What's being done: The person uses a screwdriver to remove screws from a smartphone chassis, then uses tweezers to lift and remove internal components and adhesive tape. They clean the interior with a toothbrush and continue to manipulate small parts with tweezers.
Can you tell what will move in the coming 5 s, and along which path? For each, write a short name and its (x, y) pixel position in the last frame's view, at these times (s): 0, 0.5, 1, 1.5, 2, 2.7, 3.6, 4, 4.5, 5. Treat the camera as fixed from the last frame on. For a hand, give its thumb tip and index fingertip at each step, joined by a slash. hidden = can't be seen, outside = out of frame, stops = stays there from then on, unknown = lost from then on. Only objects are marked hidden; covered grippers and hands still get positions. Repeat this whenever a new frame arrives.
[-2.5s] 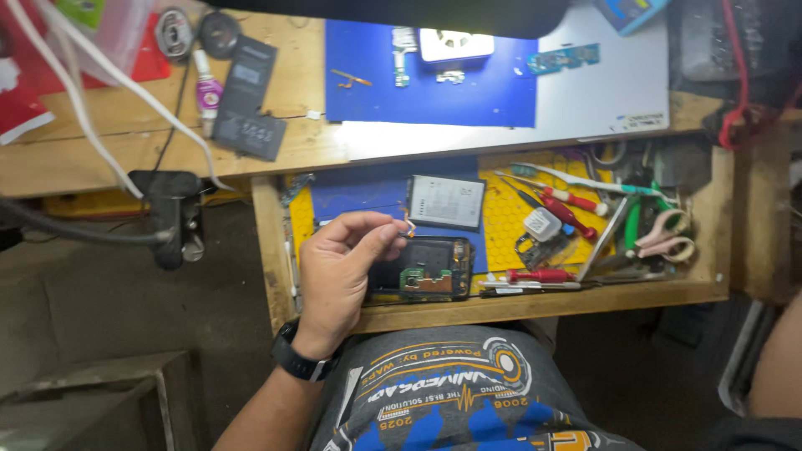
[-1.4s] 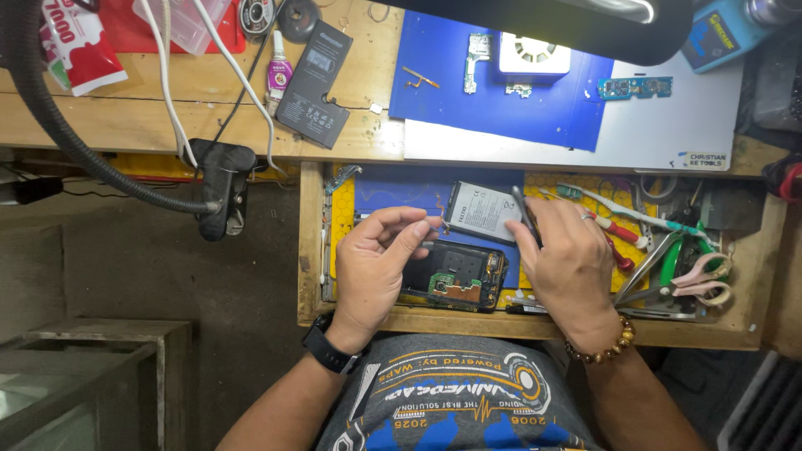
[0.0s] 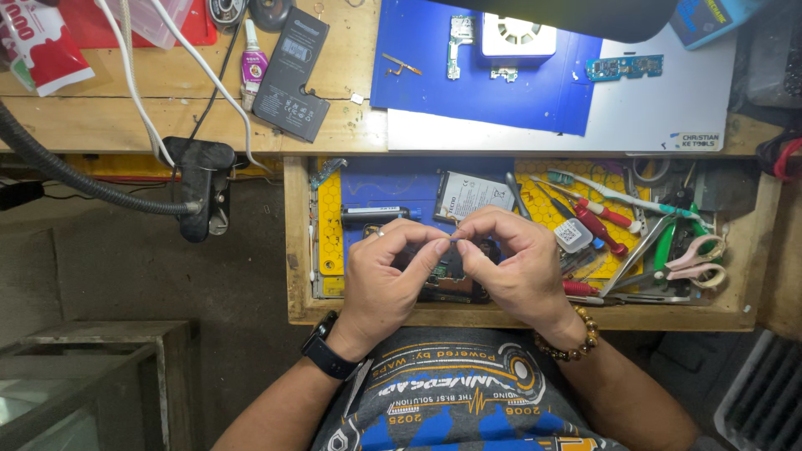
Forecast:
thin orange flex cable: (454, 227) (454, 223) (454, 225) (453, 224) (451, 220) (447, 233) (432, 234) (442, 230) (446, 226) (443, 223)
left hand: (442, 242)/(442, 238) (444, 241)/(446, 235) (445, 240)/(446, 232) (443, 241)/(444, 234) (436, 234)/(439, 232) (439, 241)/(438, 226) (410, 214)/(414, 201) (435, 230)/(435, 225) (439, 227)/(438, 224) (436, 223)/(434, 221)
right hand: (461, 246)/(458, 239) (462, 243)/(459, 237) (458, 242)/(460, 235) (456, 242)/(456, 234) (456, 239)/(463, 228) (452, 239)/(453, 225) (454, 234)/(448, 232) (450, 234)/(448, 232) (451, 231)/(451, 229) (458, 221)/(455, 224)

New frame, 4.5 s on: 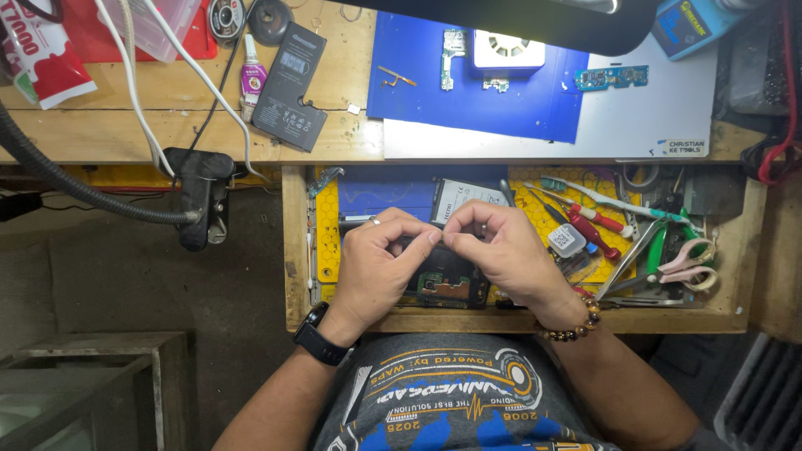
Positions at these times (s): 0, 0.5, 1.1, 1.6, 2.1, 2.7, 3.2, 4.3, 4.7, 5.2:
thin orange flex cable: (442, 234) (439, 231) (441, 231) (430, 254) (436, 235) (447, 217) (448, 219) (423, 257) (424, 257) (435, 232)
left hand: (435, 236)/(434, 233) (432, 231)/(430, 230) (431, 231)/(430, 232) (424, 233)/(427, 229) (425, 235)/(427, 231) (433, 238)/(435, 235) (434, 238)/(438, 234) (422, 242)/(425, 241) (415, 260)/(414, 254) (392, 254)/(393, 242)
right hand: (447, 239)/(447, 238) (454, 230)/(451, 233) (452, 239)/(449, 225) (455, 232)/(445, 240) (464, 232)/(442, 234) (447, 236)/(445, 237) (450, 235)/(446, 237) (447, 249)/(441, 232) (431, 265)/(431, 255) (450, 240)/(455, 235)

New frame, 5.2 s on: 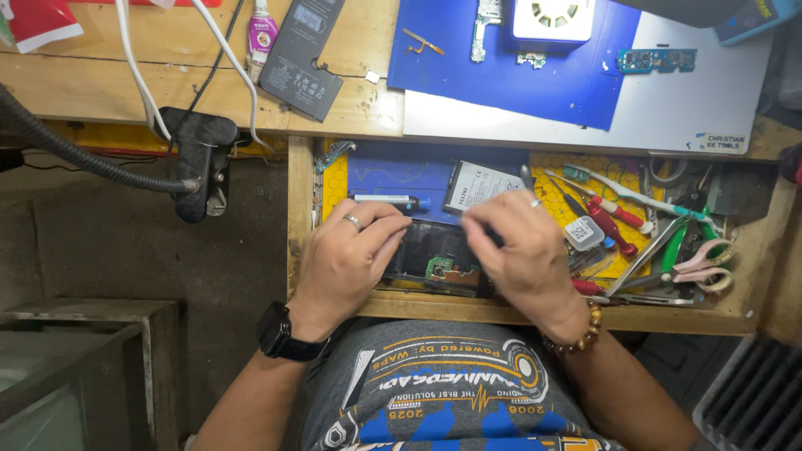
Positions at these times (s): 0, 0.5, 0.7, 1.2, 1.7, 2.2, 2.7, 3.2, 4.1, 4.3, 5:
thin orange flex cable: (448, 214) (460, 190) stops
white and green toothbrush: (637, 197) (637, 197) (637, 197) (637, 197) (623, 196) (510, 226) (490, 224) (503, 226) (518, 219) (539, 221) (499, 227)
left hand: (403, 234)/(405, 222) (395, 289)/(400, 217) (394, 285)/(403, 217) (407, 282)/(397, 209) (409, 282)/(390, 199) (412, 285)/(389, 203) (410, 289)/(392, 204) (406, 291)/(393, 206) (401, 291)/(394, 204) (402, 295)/(396, 205) (409, 292)/(391, 205)
right hand: (465, 223)/(471, 218) (487, 186)/(491, 182) (509, 194)/(513, 185) (576, 230)/(581, 218) (634, 204)/(638, 197) (548, 246)/(511, 218) (533, 248)/(488, 218) (529, 250)/(490, 219) (546, 239)/(516, 213) (560, 237)/(540, 219) (527, 246)/(491, 221)

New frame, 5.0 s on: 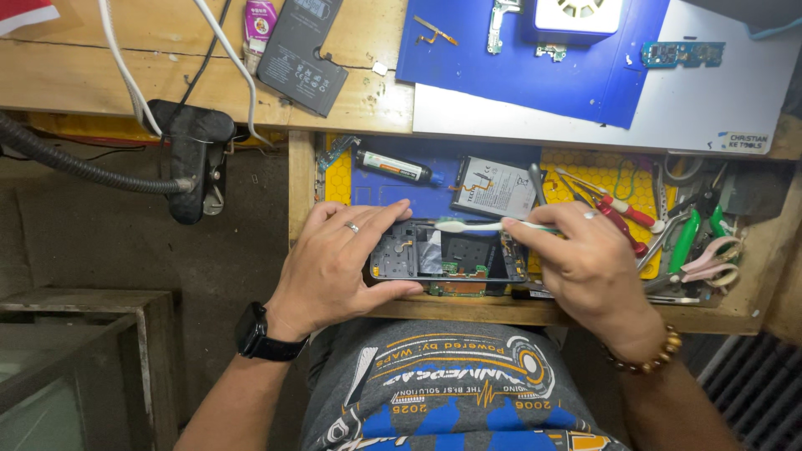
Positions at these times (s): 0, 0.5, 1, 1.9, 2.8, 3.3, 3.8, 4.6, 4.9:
black smartphone chassis frame: (446, 252) (440, 253) (441, 253) (442, 252) (441, 250) (442, 251) (436, 254) stops
white and green toothbrush: (514, 227) (506, 224) (508, 223) (504, 224) (510, 218) (501, 223) (642, 217) (632, 225) (632, 225)
left hand: (418, 293)/(402, 202) (416, 286)/(392, 188) (416, 286)/(388, 187) (416, 287)/(390, 185) (413, 284)/(389, 184) (413, 287)/(388, 185) (404, 290)/(392, 188) (403, 300)/(397, 198) (400, 299)/(395, 196)
right hand: (542, 246)/(505, 220) (533, 242)/(496, 218) (532, 239)/(496, 220) (536, 239)/(498, 218) (539, 233)/(505, 213) (541, 234)/(506, 217) (657, 232)/(658, 216) (486, 180)/(491, 171) (481, 177)/(486, 175)

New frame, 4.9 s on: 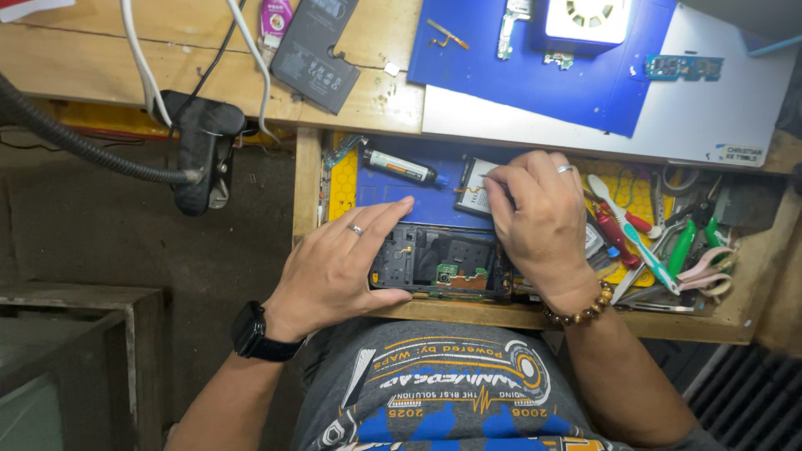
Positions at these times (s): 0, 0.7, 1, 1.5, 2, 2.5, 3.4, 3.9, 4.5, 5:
thin orange flex cable: (471, 189) (434, 248) (418, 247) (417, 245) (418, 243) (417, 244) (428, 239) (422, 245) stops
right hand: (488, 183)/(493, 181) (459, 236)/(465, 232) (440, 239)/(443, 231) (437, 237)/(443, 231) (437, 235)/(444, 227) (437, 234)/(444, 224) (455, 229)/(456, 217) (445, 234)/(448, 222) (441, 235)/(441, 223) (438, 231)/(443, 224)

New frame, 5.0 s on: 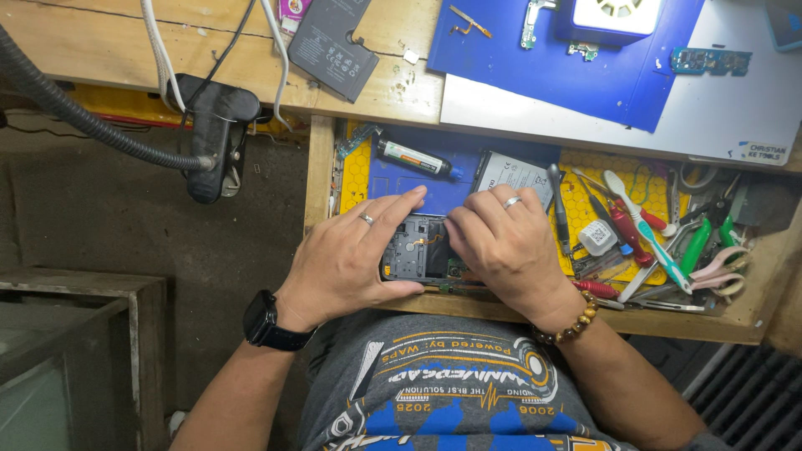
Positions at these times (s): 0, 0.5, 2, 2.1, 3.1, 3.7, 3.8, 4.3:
thin orange flex cable: (431, 238) (431, 238) (463, 222) stops
black smartphone chassis frame: (441, 251) (441, 252) (470, 248) stops
white and green toothbrush: (647, 232) (647, 232) (647, 232) (647, 232) (735, 242) (723, 234) stops
right hand: (451, 224)/(457, 216) (451, 226)/(458, 218) (620, 272)/(621, 265) (625, 278)/(622, 270) (710, 264)/(724, 260) (660, 211)/(679, 206) (662, 212)/(678, 208) (683, 296)/(681, 288)

